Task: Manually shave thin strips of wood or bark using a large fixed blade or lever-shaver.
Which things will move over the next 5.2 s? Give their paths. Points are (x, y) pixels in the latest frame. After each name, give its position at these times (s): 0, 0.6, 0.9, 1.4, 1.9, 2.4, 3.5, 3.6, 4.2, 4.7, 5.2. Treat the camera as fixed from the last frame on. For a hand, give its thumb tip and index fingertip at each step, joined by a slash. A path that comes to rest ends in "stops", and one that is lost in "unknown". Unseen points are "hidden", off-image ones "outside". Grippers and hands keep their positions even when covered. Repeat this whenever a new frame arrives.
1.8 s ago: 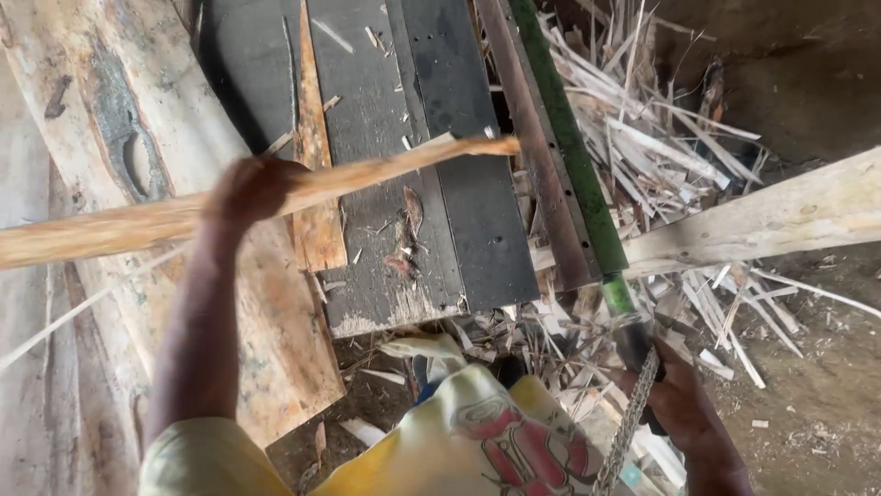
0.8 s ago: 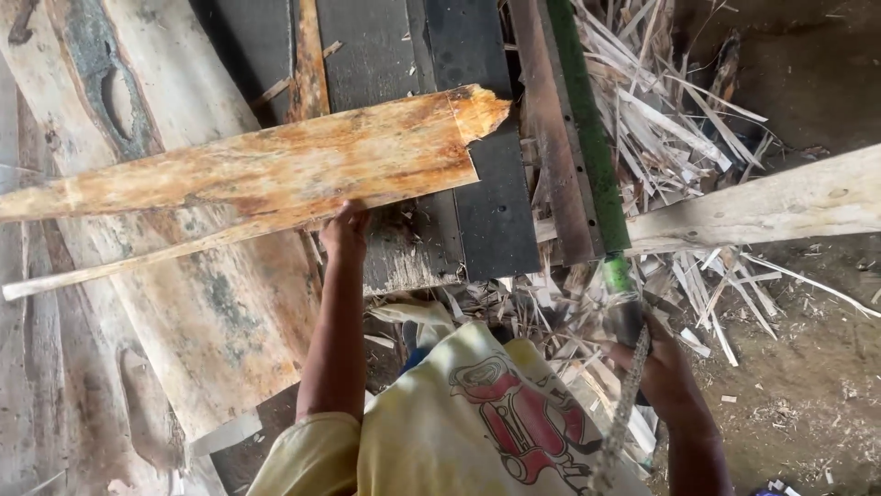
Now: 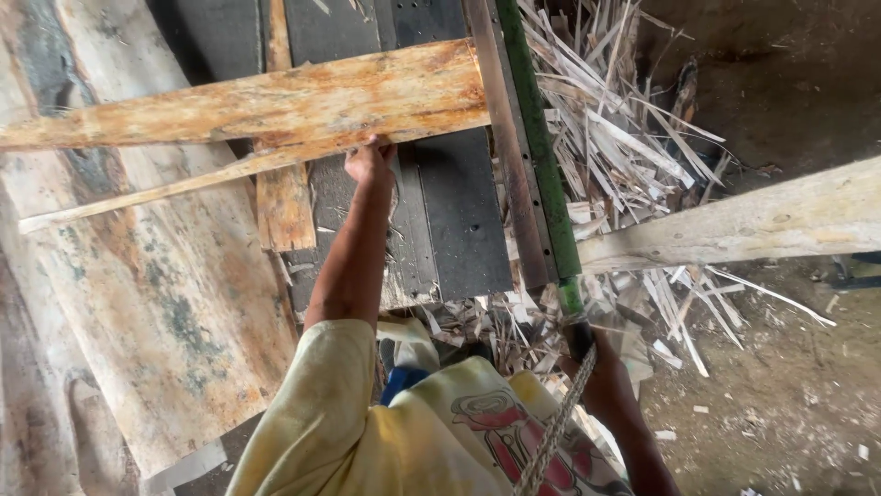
forked orange wood veneer sheet: (289, 110) (288, 110) (281, 107) (285, 133) (285, 133) (285, 133) (285, 133) (285, 133) (285, 133) (285, 133) (303, 132)
green lever blade with black handle: (533, 158) (527, 162) (521, 155) (530, 162) (593, 191) (585, 248) (556, 231) (540, 235) (560, 220) (593, 214) (552, 192)
left hand: (375, 136)/(363, 139) (372, 138)/(365, 141) (358, 142)/(362, 144) (430, 240)/(452, 250) (705, 340)/(646, 333) (674, 376)/(618, 376) (706, 415)/(650, 371) (680, 402)/(637, 354) (541, 293)/(555, 296) (379, 177)/(384, 187) (353, 171)/(359, 169)
right hand: (563, 360)/(575, 328) (559, 363)/(575, 337) (547, 362)/(561, 340) (553, 351)/(563, 332) (610, 342)/(622, 308) (585, 365)/(589, 348) (630, 390)/(627, 377) (625, 392)/(622, 380) (592, 394)/(600, 367) (628, 394)/(630, 365) (579, 372)/(588, 351)

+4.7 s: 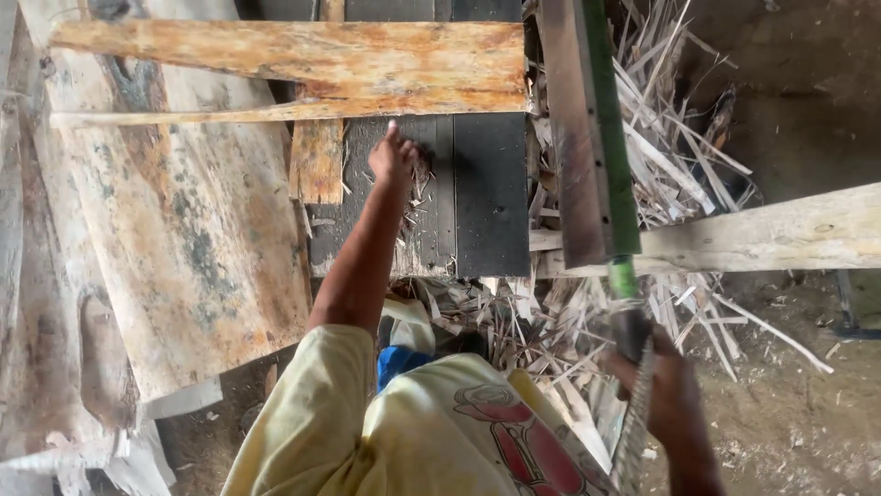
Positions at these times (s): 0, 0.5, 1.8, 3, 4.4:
forked orange wood veneer sheet: (317, 62) (322, 57) (279, 241) (282, 240) (406, 182)
green lever blade with black handle: (599, 152) (561, 143) (586, 229) stops
left hand: (392, 121)/(396, 133) (367, 109)/(373, 109) (228, 233)/(244, 220) (322, 289)/(321, 283) (399, 285)/(370, 257)
right hand: (604, 352)/(611, 328) (560, 338)/(572, 321) (490, 297)/(494, 294) (484, 302)/(480, 303) (484, 332)/(480, 314)

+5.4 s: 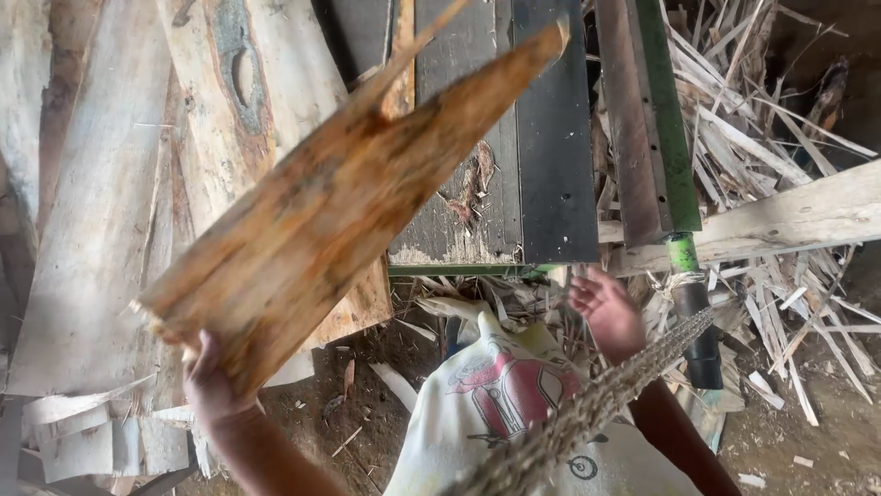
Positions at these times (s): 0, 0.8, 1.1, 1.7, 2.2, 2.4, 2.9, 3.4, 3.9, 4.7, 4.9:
forked orange wood veneer sheet: (337, 200) (422, 308) (459, 311) (523, 267) (536, 272) (535, 270) (554, 289) (550, 266) (546, 290) (472, 286) (459, 257)
green lever blade with black handle: (654, 138) (654, 138) (654, 138) (661, 179) (663, 196) (665, 207) (691, 225) (719, 213) (691, 212) (674, 193) (674, 193)
left hand: (210, 328)/(209, 308) (224, 391)/(231, 391) (267, 338)/(273, 349) (382, 281)/(384, 281) (399, 288)/(403, 292) (399, 282)/(404, 287) (412, 301)/(416, 302) (415, 296)/(419, 303) (416, 300)/(416, 308) (323, 244)/(309, 250) (303, 195)/(295, 181)
right hand: (610, 288)/(590, 271) (607, 299)/(608, 297) (641, 317)/(641, 306) (721, 316)/(686, 295) (640, 323)/(663, 299) (640, 322)/(658, 299) (652, 324)/(670, 308) (696, 317)/(702, 299) (678, 334)/(681, 306) (625, 343)/(632, 332) (614, 338)/(622, 334)

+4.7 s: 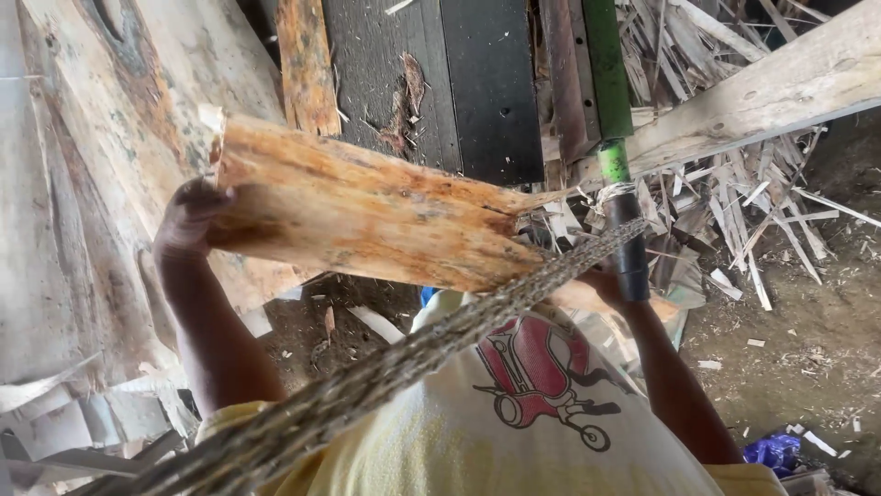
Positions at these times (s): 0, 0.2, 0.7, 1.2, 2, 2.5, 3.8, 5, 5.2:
forked orange wood veneer sheet: (406, 223) (387, 192) (442, 167) (420, 169) (384, 171) (351, 157) (477, 166) (472, 130) (491, 104)
green lever blade with black handle: (597, 85) (597, 85) (597, 85) (597, 85) (597, 85) (597, 85) (597, 85) (601, 54) (613, 25)
left hand: (230, 194)/(215, 201) (187, 138)/(181, 123) (367, 191)/(335, 185) (360, 176)/(362, 173) (362, 186)/(357, 189) (380, 204)/(378, 197) (463, 206)/(463, 210) (443, 144)/(442, 143) (446, 98)/(444, 93)
right hand: (576, 265)/(583, 253) (565, 262)/(573, 257) (544, 262)/(551, 252) (548, 265)/(554, 261) (546, 279)/(550, 270) (522, 278)/(515, 262) (627, 201)/(632, 187) (631, 227)/(625, 196) (630, 241)/(615, 223)

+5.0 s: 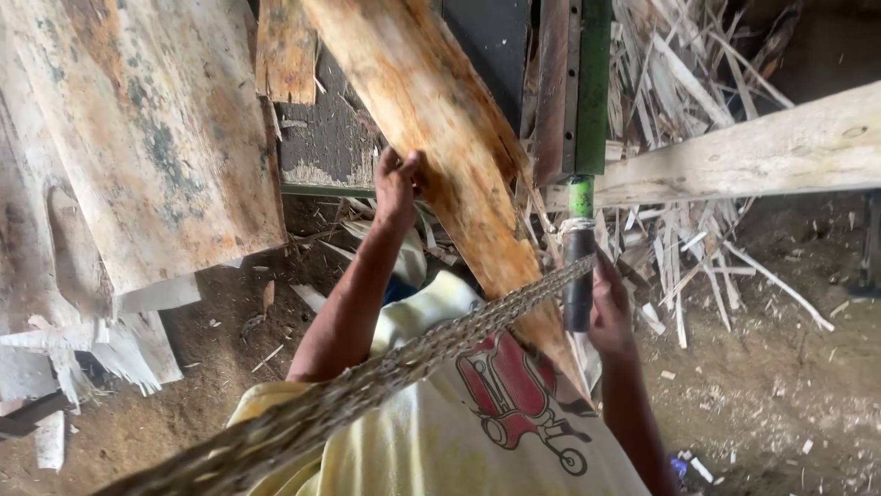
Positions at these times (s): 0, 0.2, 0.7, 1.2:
forked orange wood veneer sheet: (447, 145) (470, 122) (457, 65) (491, 4)
green lever blade with black handle: (581, 103) (597, 78) (597, 78) (611, 41)
left hand: (416, 154)/(415, 152) (425, 108)/(425, 101) (481, 242)/(476, 243) (464, 170)/(455, 133)
right hand: (584, 274)/(584, 240) (583, 281)/(572, 261) (553, 258)/(542, 246) (616, 264)/(600, 231)

